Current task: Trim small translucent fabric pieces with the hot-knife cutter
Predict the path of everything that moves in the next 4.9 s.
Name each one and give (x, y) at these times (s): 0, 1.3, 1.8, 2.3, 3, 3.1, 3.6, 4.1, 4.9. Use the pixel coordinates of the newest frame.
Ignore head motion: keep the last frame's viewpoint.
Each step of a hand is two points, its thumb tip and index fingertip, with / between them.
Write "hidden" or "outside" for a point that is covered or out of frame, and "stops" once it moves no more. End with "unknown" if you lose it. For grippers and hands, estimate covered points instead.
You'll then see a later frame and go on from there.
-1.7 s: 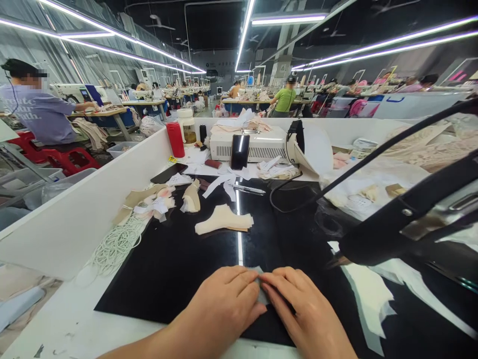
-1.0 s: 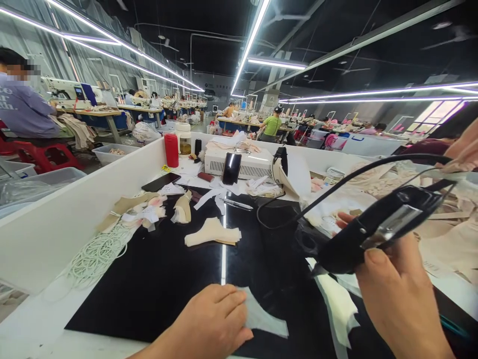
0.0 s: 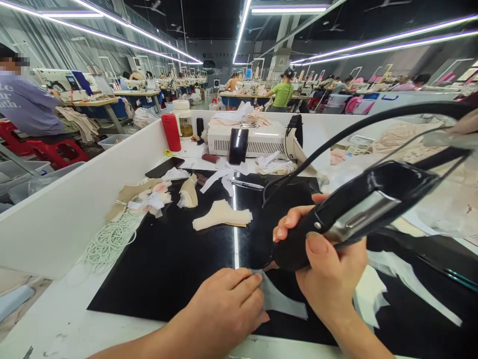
black hot-knife cutter: (350, 214) (337, 214) (329, 214) (449, 250) outside outside outside (473, 271) outside
small translucent fabric piece: (275, 297) (273, 298) (273, 299) (273, 295) (278, 298) (282, 300) (287, 303) stops
left hand: (271, 314)/(261, 295) (268, 313)/(257, 300) (270, 313)/(259, 299) (266, 313)/(265, 298) (268, 317)/(269, 298) (276, 326)/(276, 302) (289, 337)/(292, 313) (289, 334)/(292, 311) (290, 334)/(297, 316)
right hand: (304, 227)/(316, 202) (292, 223)/(304, 204) (287, 222)/(297, 203) (378, 257)/(374, 224) (382, 278)/(373, 257) (379, 276)/(373, 255) (385, 271)/(386, 251) (362, 265)/(381, 249) (363, 264)/(385, 248)

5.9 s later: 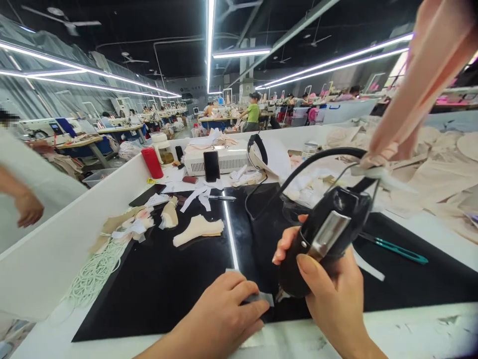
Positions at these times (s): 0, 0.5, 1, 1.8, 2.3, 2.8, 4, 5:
black hot-knife cutter: (325, 237) (306, 235) (272, 234) (237, 229) (234, 231) (232, 242) (268, 229) (264, 219)
small translucent fabric piece: (258, 298) (246, 285) (237, 283) (223, 297) (222, 299) (218, 302) (235, 289) (235, 291)
left hand: (265, 319)/(269, 305) (240, 311)/(246, 291) (213, 322)/(215, 296) (202, 296)/(209, 285) (199, 295)/(210, 286) (198, 296)/(210, 291) (227, 308)/(239, 273) (227, 333)/(239, 272)
right hand: (293, 248)/(297, 233) (275, 243)/(284, 230) (241, 247)/(252, 224) (206, 245)/(223, 224) (205, 248)/(220, 227) (208, 254)/(217, 233) (244, 235)/(255, 218) (234, 230)/(247, 214)

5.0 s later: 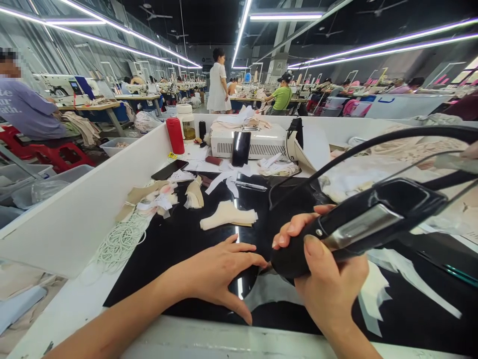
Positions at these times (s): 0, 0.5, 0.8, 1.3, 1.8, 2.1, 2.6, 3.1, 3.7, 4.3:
black hot-knife cutter: (357, 225) (356, 235) (350, 252) (349, 254) (364, 254) (367, 254) (365, 254) (366, 252) (353, 223) (350, 225)
small translucent fabric piece: (267, 288) (263, 294) (256, 298) (263, 287) (263, 278) (259, 276) (254, 274) (249, 267) (249, 271) (249, 273)
left hand: (258, 329)/(272, 269) (256, 332)/(270, 268) (255, 333)/(271, 271) (255, 329)/(269, 274) (244, 289)/(245, 288) (236, 259)/(240, 265) (236, 257)/(245, 263) (235, 251)/(243, 254) (254, 316)/(264, 272) (252, 317)/(264, 272)
right hand: (304, 230)/(316, 212) (302, 244)/(312, 222) (300, 264)/(304, 232) (311, 257)/(315, 227) (324, 249)/(329, 229) (325, 248)/(331, 228) (323, 247)/(329, 228) (323, 244)/(331, 227) (302, 225)/(318, 208) (300, 228)/(315, 211)

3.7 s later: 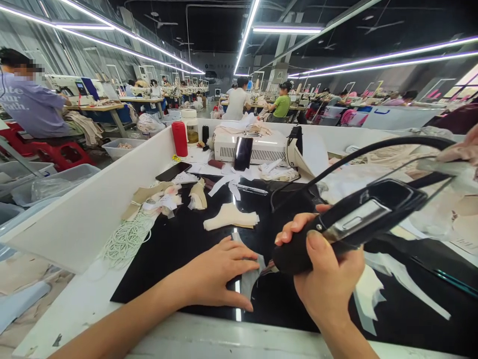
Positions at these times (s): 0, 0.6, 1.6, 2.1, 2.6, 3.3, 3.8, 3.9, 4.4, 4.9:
black hot-knife cutter: (350, 224) (346, 226) (350, 248) (346, 250) (369, 242) (371, 224) (357, 236) (359, 236) (360, 235) (369, 246)
small translucent fabric piece: (250, 271) (250, 274) (250, 278) (254, 274) (260, 264) (261, 279) (258, 285) (258, 285) (259, 286) (262, 285)
left hand: (255, 314)/(264, 273) (254, 315)/(265, 272) (256, 319)/(269, 271) (256, 313)/(266, 269) (246, 269)/(251, 268) (253, 299)/(265, 284) (253, 303)/(266, 284) (253, 302)/(266, 282) (253, 320)/(268, 283) (255, 318)/(269, 285)
right hand: (303, 225)/(318, 210) (301, 228)/(315, 213) (303, 254)/(309, 232) (306, 255)/(313, 232) (326, 235)/(338, 223) (319, 223)/(337, 210) (311, 243)/(322, 222) (313, 244)/(323, 223) (309, 241)/(321, 221) (322, 250)/(331, 226)

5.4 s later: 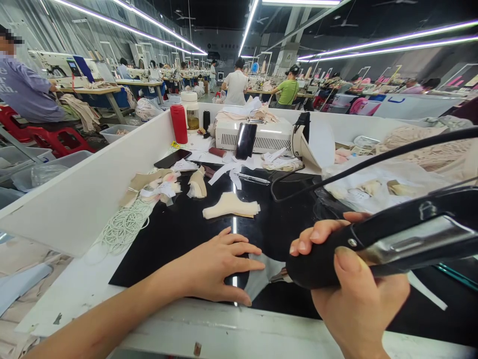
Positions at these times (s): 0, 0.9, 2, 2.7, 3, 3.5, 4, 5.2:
black hot-knife cutter: (388, 239) (384, 247) (384, 262) (429, 241) (440, 242) (450, 243) (459, 243) (416, 222)
small translucent fabric piece: (261, 273) (263, 269) (260, 273) (268, 271) (271, 270) (271, 271) (271, 270) (260, 270)
left hand: (253, 305)/(268, 272) (255, 314)/(273, 276) (258, 319)/(268, 280) (261, 312)/(275, 279) (261, 311)/(274, 281) (261, 312)/(274, 281) (261, 312)/(276, 283) (248, 261)/(252, 263)
right hand: (335, 243)/(350, 218) (327, 247)/(340, 222) (330, 267)/(335, 236) (346, 238)/(364, 221) (352, 234)/(372, 218) (361, 234)/(385, 219) (374, 232)/(400, 220) (432, 255)/outside

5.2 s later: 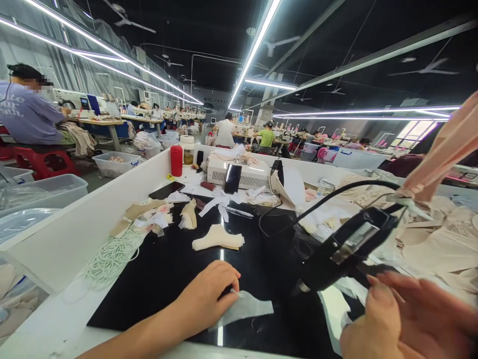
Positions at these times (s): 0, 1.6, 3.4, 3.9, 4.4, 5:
small translucent fabric piece: (245, 306) (218, 236) hidden hidden hidden hidden
left hand: (234, 297)/(237, 299) (209, 235)/(216, 223) (314, 344)/(303, 327) (323, 345)/(311, 331) (322, 345)/(316, 332) (308, 338)/(311, 336)
right hand: (357, 277)/(388, 270) (229, 234)/(225, 239) unknown

